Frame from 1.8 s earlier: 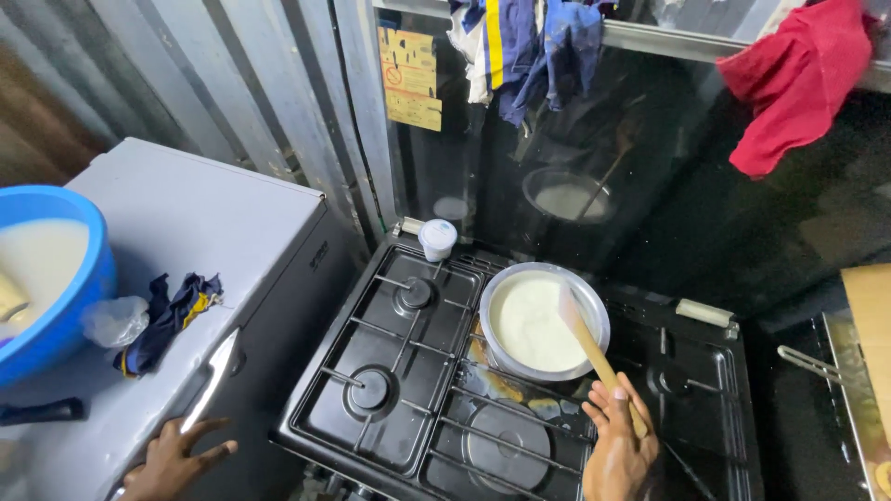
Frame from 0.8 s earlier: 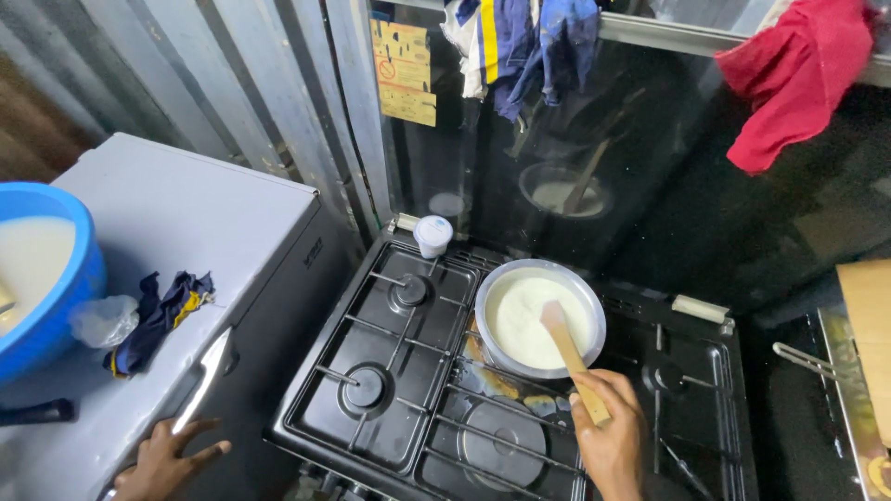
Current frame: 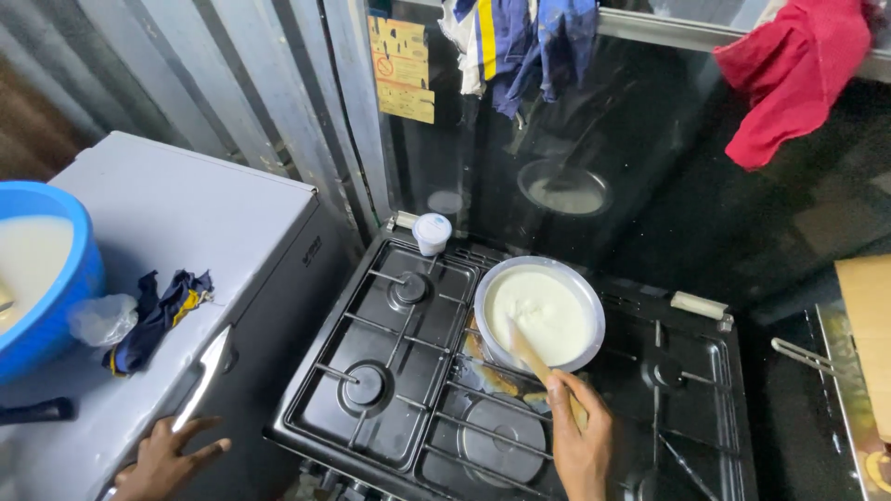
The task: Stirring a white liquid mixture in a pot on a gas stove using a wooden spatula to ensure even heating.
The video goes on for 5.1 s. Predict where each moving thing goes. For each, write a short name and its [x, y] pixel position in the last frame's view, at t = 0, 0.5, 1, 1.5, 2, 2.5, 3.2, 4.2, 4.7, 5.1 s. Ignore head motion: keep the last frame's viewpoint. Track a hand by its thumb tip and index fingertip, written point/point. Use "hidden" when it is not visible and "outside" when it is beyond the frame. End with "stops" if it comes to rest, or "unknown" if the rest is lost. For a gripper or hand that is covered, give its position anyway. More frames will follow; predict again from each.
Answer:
wooden spatula: [547, 377] [579, 348] [598, 340] [594, 343] [557, 346] [598, 356] [568, 331] [583, 364] [554, 365] [527, 372]
right hand: [555, 384]/[553, 375] [606, 365]/[602, 351] [599, 349]/[600, 334] [621, 307]/[606, 333] [596, 364]/[585, 367] [623, 379]/[619, 370] [574, 354]/[578, 339] [580, 386]/[582, 371] [553, 389]/[565, 374] [529, 395]/[535, 379]

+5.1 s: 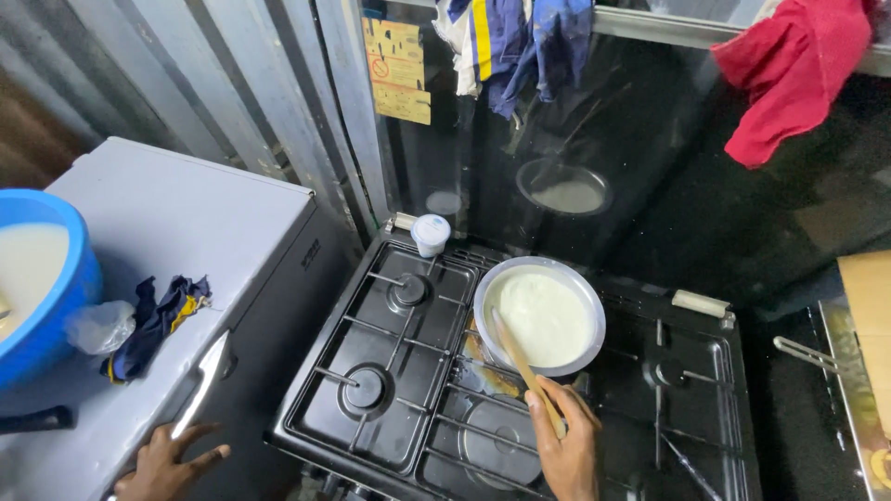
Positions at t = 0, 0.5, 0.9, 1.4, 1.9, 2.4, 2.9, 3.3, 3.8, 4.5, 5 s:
wooden spatula: [528, 373] [543, 365] [575, 363] [567, 370] [539, 373] [546, 369] [577, 367] [564, 375] [530, 373] [572, 355] [584, 377]
right hand: [530, 396]/[535, 380] [543, 393]/[547, 371] [574, 393]/[578, 370] [570, 396]/[573, 376] [548, 398]/[548, 382] [550, 400]/[552, 375] [573, 396]/[580, 373] [562, 396]/[567, 380] [534, 398]/[533, 380] [571, 381]/[576, 359] [597, 377]/[588, 380]

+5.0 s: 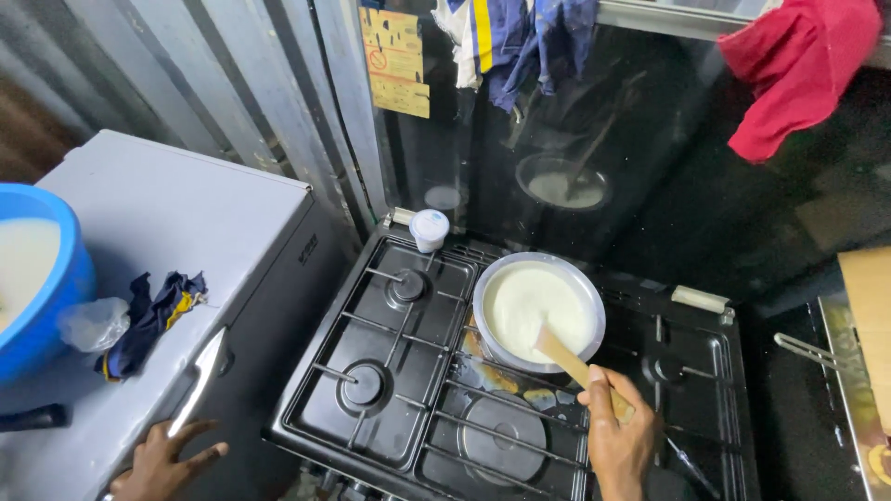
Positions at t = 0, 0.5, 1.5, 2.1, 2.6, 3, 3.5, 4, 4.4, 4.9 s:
wooden spatula: [583, 374] [551, 352] [537, 351] [552, 366] [512, 354] stops
right hand: [596, 375]/[588, 377] [550, 380]/[555, 359] [538, 377]/[540, 360] [558, 373]/[554, 368] [495, 383]/[507, 349] [492, 396]/[509, 349] [550, 344]/[551, 318] [538, 285]/[549, 291] [547, 288]/[553, 292] [544, 293]/[550, 298]

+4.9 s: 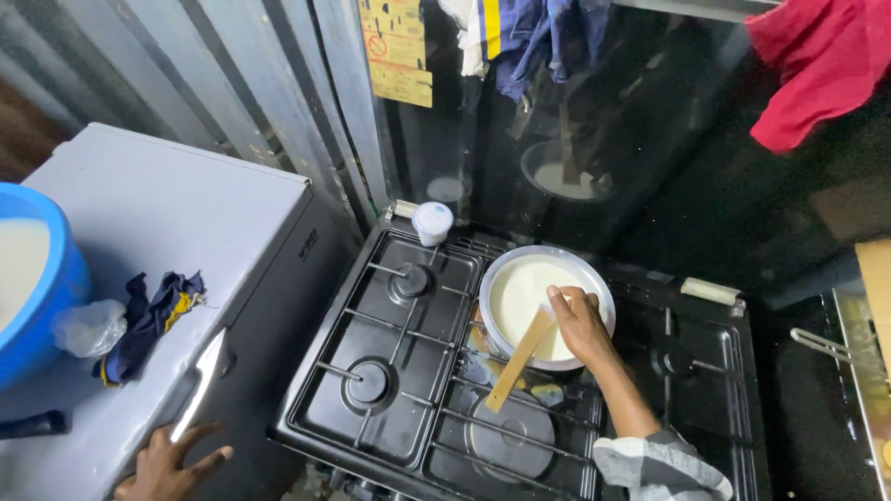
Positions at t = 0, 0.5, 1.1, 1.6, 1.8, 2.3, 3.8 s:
wooden spatula: [521, 358] [521, 358] [521, 358] [575, 357] [553, 365] [553, 350] [529, 372]
right hand: [555, 289]/[560, 294] [560, 287]/[565, 294] [514, 401]/[507, 347] [564, 352]/[568, 346] [544, 368]/[547, 356] [544, 369]/[553, 346] [528, 401]/[526, 374]

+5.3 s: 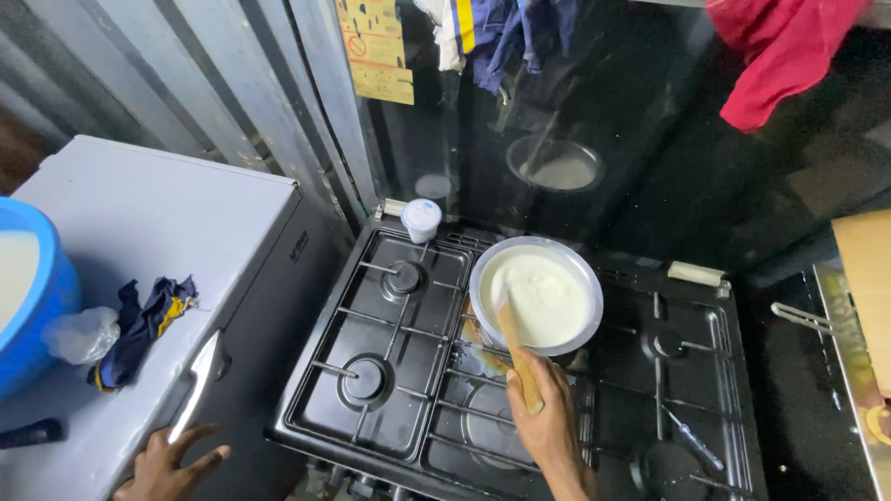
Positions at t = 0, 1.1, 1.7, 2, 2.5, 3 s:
wooden spatula: [518, 349] [534, 356] [562, 341] [581, 352] [581, 330] [552, 320]
left hand: [231, 439]/[216, 426] [204, 462]/[234, 440] [205, 458]/[231, 442] [216, 463]/[219, 423] [238, 440]/[227, 414] [228, 450]/[216, 426]
right hand: [510, 376]/[513, 352] [530, 378]/[529, 358] [558, 363]/[556, 338] [573, 374]/[574, 349] [579, 357]/[578, 334] [557, 341]/[544, 322]

